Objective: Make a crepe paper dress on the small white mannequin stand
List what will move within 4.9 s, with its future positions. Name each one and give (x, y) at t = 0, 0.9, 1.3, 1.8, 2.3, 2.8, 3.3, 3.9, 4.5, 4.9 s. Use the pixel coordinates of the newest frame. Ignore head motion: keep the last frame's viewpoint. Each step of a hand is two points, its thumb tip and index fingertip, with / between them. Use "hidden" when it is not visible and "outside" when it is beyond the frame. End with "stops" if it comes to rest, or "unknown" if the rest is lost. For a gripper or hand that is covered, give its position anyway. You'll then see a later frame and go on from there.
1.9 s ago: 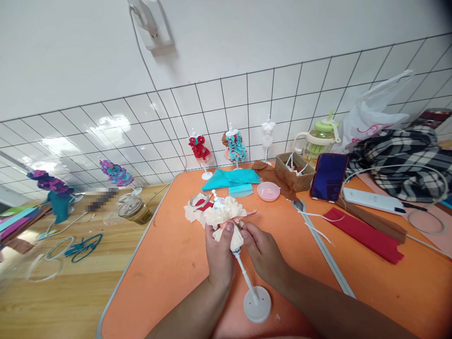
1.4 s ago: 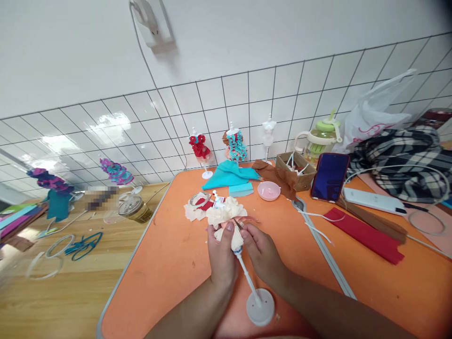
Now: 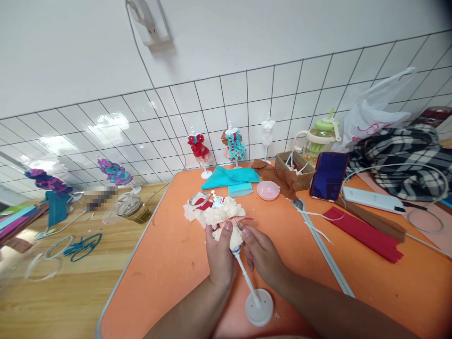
white mannequin stand with cream crepe paper dress: (227, 224) (228, 224) (229, 224) (229, 224) (229, 224) (228, 224) (226, 217) (214, 211) (237, 215) (231, 219)
black thread snips: (240, 227) (240, 227) (240, 226) (240, 227) (240, 228) (239, 228) (261, 223) (246, 221) (261, 222) (261, 222)
narrow pink crepe paper strip: (245, 219) (242, 221) hidden hidden hidden hidden hidden (242, 234) stops
left hand: (229, 223)/(224, 220) (230, 224)/(225, 221) (232, 224)/(226, 220) (232, 224)/(226, 221) (229, 224)/(226, 222) (229, 224)/(225, 224) (225, 216)/(227, 216) (222, 211)/(219, 203) (235, 217)/(235, 205) (230, 223)/(230, 214)
right hand: (245, 230)/(241, 246) (243, 229)/(244, 245) (244, 229)/(237, 241) (243, 230)/(234, 237) (243, 230)/(240, 244) (244, 229)/(243, 246) (250, 224)/(252, 231) (250, 225)/(249, 220) (317, 225)/(330, 241) unknown

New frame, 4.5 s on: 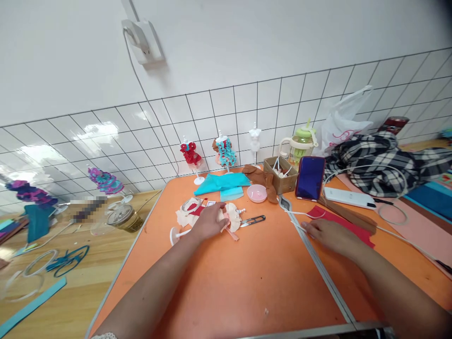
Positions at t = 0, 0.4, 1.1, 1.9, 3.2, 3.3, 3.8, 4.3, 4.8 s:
small piece of white double-sided tape: hidden (306, 234) (284, 229) hidden hidden hidden (248, 245) (234, 251) (234, 257)
left hand: (226, 220)/(226, 208) (220, 224)/(220, 215) (243, 264)/(247, 261) (236, 246)/(241, 247) (220, 233)/(243, 226) (218, 232)/(244, 227) (242, 248)/(248, 236) (241, 244)/(246, 240) (242, 245)/(244, 244)

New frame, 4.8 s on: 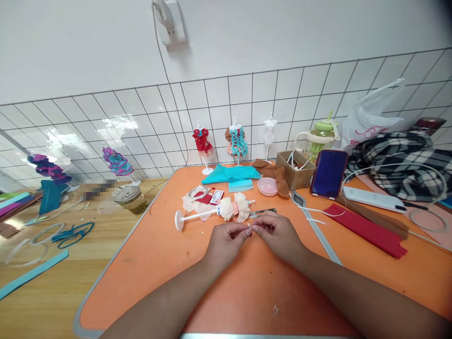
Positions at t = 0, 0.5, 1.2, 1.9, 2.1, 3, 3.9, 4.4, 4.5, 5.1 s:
white mannequin stand with cream crepe paper dress: (232, 208) (232, 208) (232, 208) (232, 208) (232, 208) (232, 208) (232, 208) (232, 208) (233, 208) (244, 235)
left hand: (251, 231)/(253, 232) (247, 228)/(251, 228) (252, 234)/(254, 236) (254, 240)/(258, 234) (254, 240)/(255, 234) (254, 235)/(254, 234) (254, 233)/(255, 223) (241, 222)/(239, 204) (239, 220)/(234, 197) (247, 238)/(243, 231)
right hand: (254, 227)/(250, 229) (256, 229)/(248, 226) (257, 226)/(257, 228) (300, 156)/(296, 154) (299, 157)/(295, 155) (254, 226)/(248, 221) (258, 225)/(250, 221) (269, 205)/(261, 201) (273, 202)/(263, 192) (255, 239)/(256, 200)

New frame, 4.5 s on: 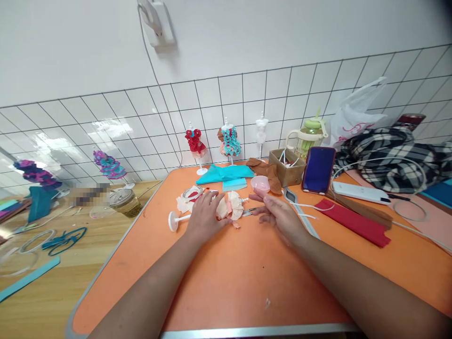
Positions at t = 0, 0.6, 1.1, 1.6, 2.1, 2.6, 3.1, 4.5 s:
white mannequin stand with cream crepe paper dress: (226, 207) (236, 233) (233, 230) (233, 229) (234, 230) (235, 230) (237, 230) (234, 234)
left hand: (232, 219)/(227, 196) (239, 236)/(237, 229) (237, 230)/(234, 235) (238, 230)/(234, 236) (237, 229)/(235, 236) (239, 228)/(236, 236) (238, 230)/(235, 232) (238, 232)/(235, 233)
right hand: (263, 200)/(254, 190) (247, 236)/(246, 198) (249, 236)/(240, 234) (247, 234)/(237, 230) (247, 234)/(239, 232) (252, 235)/(239, 230) (251, 233)/(238, 230) (245, 232)/(239, 233)

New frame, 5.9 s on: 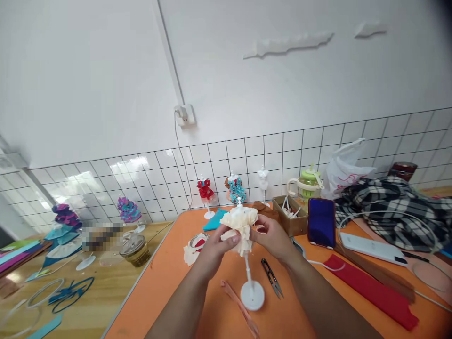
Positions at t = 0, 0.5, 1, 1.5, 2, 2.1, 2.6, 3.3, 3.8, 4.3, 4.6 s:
white mannequin stand with cream crepe paper dress: (242, 233) (239, 234) (249, 236) (242, 236) (224, 226) (221, 225) (230, 228) (228, 233) (224, 223) (221, 228) (227, 232)
left hand: (239, 235)/(240, 224) (242, 239)/(240, 229) (249, 250)/(248, 230) (249, 245)/(247, 234) (224, 227)/(229, 225) (226, 228)/(228, 220) (233, 230)/(235, 225) (233, 229)/(235, 228) (219, 219)/(229, 217) (214, 220)/(226, 216) (220, 231)/(231, 226)
right hand: (244, 233)/(244, 223) (241, 239)/(242, 229) (247, 238)/(244, 234) (249, 236)/(250, 233) (242, 238)/(243, 244) (237, 240)/(238, 247) (238, 240)/(242, 245) (244, 244)/(235, 246) (251, 248)/(238, 242) (253, 250)/(242, 245) (247, 247)/(237, 247)

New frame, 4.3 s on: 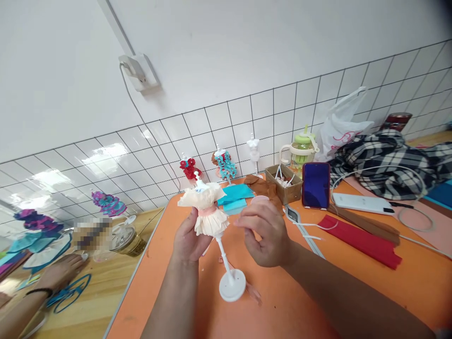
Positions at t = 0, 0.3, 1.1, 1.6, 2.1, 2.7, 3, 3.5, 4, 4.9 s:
white mannequin stand with cream crepe paper dress: (208, 212) (215, 216) (232, 212) (231, 213) (232, 207) (235, 214) (248, 202) (243, 200) (201, 195) (215, 205)
left hand: (198, 205)/(213, 197) (207, 216)/(220, 208) (227, 216)/(225, 201) (226, 214)/(228, 200) (238, 220)/(233, 205) (214, 213)/(212, 199) (238, 235)/(229, 208) (231, 222)/(230, 209) (223, 211)/(225, 215) (227, 223)/(226, 226)
right hand: (247, 231)/(233, 229) (240, 228)/(229, 231) (237, 212)/(244, 186) (237, 214)/(243, 186) (239, 217)/(245, 179) (241, 218)/(247, 177) (254, 198)/(241, 194) (249, 199)/(254, 174) (245, 211)/(241, 201) (246, 224)/(243, 226)

